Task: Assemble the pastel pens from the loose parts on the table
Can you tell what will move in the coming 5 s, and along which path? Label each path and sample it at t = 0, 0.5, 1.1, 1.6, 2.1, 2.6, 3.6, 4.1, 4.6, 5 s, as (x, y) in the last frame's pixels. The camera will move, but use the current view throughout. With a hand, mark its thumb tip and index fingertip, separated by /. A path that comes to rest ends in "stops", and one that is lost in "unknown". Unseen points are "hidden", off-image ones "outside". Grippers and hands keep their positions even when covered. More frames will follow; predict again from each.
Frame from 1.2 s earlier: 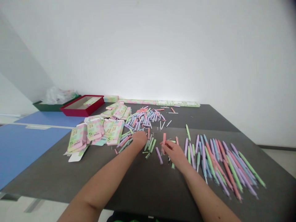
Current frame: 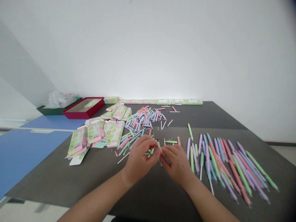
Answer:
pink pen barrel: (162, 153) (170, 139) (170, 140) (164, 144) (165, 144) (164, 145) (170, 140) stops
white pen refill: (159, 146) (169, 129) (169, 129) (161, 135) (161, 134) (161, 135) (170, 130) stops
left hand: (158, 148)/(157, 152) (152, 129)/(153, 127) (160, 121)/(162, 125) (156, 121)/(157, 123) (159, 123)/(160, 125) (160, 127)/(160, 131) (137, 115)/(135, 114) (136, 116)/(134, 114) unknown
right hand: (160, 154)/(159, 155) (169, 145)/(167, 147) (170, 143)/(170, 147) (165, 148)/(166, 154) (165, 147)/(166, 152) (164, 147)/(163, 150) (169, 143)/(168, 144) stops

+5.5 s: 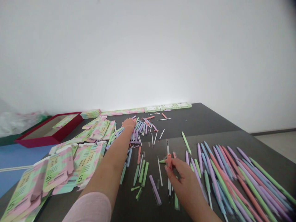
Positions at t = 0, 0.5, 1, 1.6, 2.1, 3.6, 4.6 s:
pink pen barrel: (169, 163) (169, 163) (155, 178) (155, 180) (152, 187) (151, 186) (154, 187)
white pen refill: (168, 149) (166, 148) (147, 164) (147, 166) (143, 175) hidden hidden
pink pen top section: hidden hidden (123, 160) (110, 182) (116, 167) (129, 178) (138, 177)
right hand: (168, 168)/(166, 168) (168, 168)/(166, 169) (157, 184)/(157, 189) (156, 187)/(155, 191) (154, 194)/(152, 197) (154, 191)/(148, 194) (156, 188)/(150, 188)

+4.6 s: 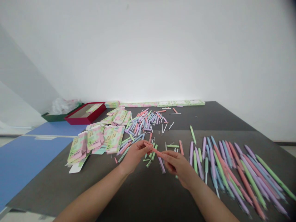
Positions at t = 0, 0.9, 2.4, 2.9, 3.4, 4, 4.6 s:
pink pen barrel: (161, 155) (159, 157) (206, 161) hidden hidden hidden hidden
pink pen top section: (150, 147) (149, 150) (207, 151) hidden hidden hidden hidden
bunch of pastel pen parts: (153, 119) (153, 119) (153, 119) (153, 119) (149, 122) (154, 137) (158, 136)
left hand: (152, 146)/(153, 149) (151, 149)/(152, 152) (159, 160)/(163, 159) (155, 159)/(160, 156) (154, 161)/(159, 157) (156, 161)/(161, 158) (154, 160)/(160, 156)
right hand: (162, 155)/(158, 157) (159, 158)/(157, 162) (205, 165)/(208, 154) (171, 137)/(171, 129) (146, 123)/(146, 120) (154, 138)/(149, 131) (157, 136)/(156, 132)

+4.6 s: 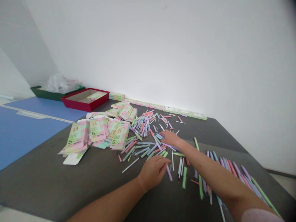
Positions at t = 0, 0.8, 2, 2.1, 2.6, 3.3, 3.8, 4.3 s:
blue pen barrel: hidden (167, 138) (186, 157) (187, 158) (175, 164) (172, 167) (198, 157) (193, 159)
blue pen barrel: hidden hidden (179, 164) (181, 168) (171, 182) (185, 181) (196, 180) (196, 180)
left hand: (165, 165)/(171, 163) (163, 158)/(167, 156) (172, 154)/(172, 154) (173, 159)/(173, 157) (163, 162)/(164, 163) (173, 168)/(172, 167) (174, 161)/(171, 158) (182, 148)/(180, 153)
right hand: (162, 141)/(161, 136) (166, 137)/(164, 138) (184, 151)/(176, 152) (185, 153)/(177, 152) (172, 166)/(174, 168) (174, 175)/(171, 177) (196, 162)/(193, 165) (193, 165)/(188, 167)

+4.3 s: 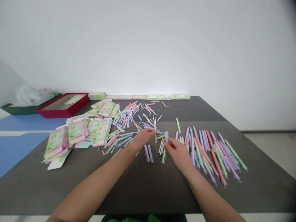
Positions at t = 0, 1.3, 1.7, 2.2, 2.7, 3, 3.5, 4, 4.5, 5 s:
blue pen barrel: (166, 138) (168, 138) (168, 137) (164, 141) (161, 140) (161, 140) (161, 140) (164, 141) stops
white pen refill: (155, 133) (167, 127) (167, 126) (161, 130) (157, 131) (157, 131) (159, 132) (161, 131) stops
left hand: (156, 131)/(156, 136) (151, 135)/(151, 136) (153, 135)/(151, 136) (153, 122)/(153, 128) (154, 123)/(154, 128) (155, 124)/(155, 128) (157, 129)/(157, 131) (147, 126)/(148, 125) (128, 122)/(129, 122) (129, 123)/(130, 123)
right hand: (165, 143)/(163, 146) (166, 142)/(164, 140) (166, 141)/(164, 140) (163, 145)/(160, 144) (161, 147)/(158, 146) (161, 147)/(158, 146) (161, 146)/(159, 147) (162, 145)/(160, 145) (164, 144)/(161, 142) (163, 144)/(161, 142)

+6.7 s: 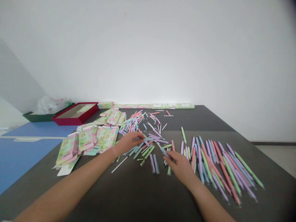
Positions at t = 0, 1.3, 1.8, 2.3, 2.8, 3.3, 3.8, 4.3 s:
blue pen barrel: (164, 152) (165, 154) (167, 157) (164, 159) (165, 158) (163, 161) (165, 159) (167, 167)
blue pen top section: (147, 139) (156, 146) (157, 149) (156, 151) (156, 152) (155, 152) (156, 152) (157, 155)
left hand: (144, 141)/(145, 140) (153, 142)/(154, 141) (154, 145)/(155, 147) (153, 146)/(154, 149) (153, 146)/(153, 149) (153, 147)/(154, 150) (153, 148)/(153, 151) (155, 148)/(154, 152)
right hand: (166, 158)/(163, 157) (166, 158)/(163, 155) (165, 159)/(163, 157) (164, 160)/(159, 164) (163, 161)/(161, 154) (162, 161)/(158, 163) (162, 162)/(161, 155) (164, 161)/(159, 165)

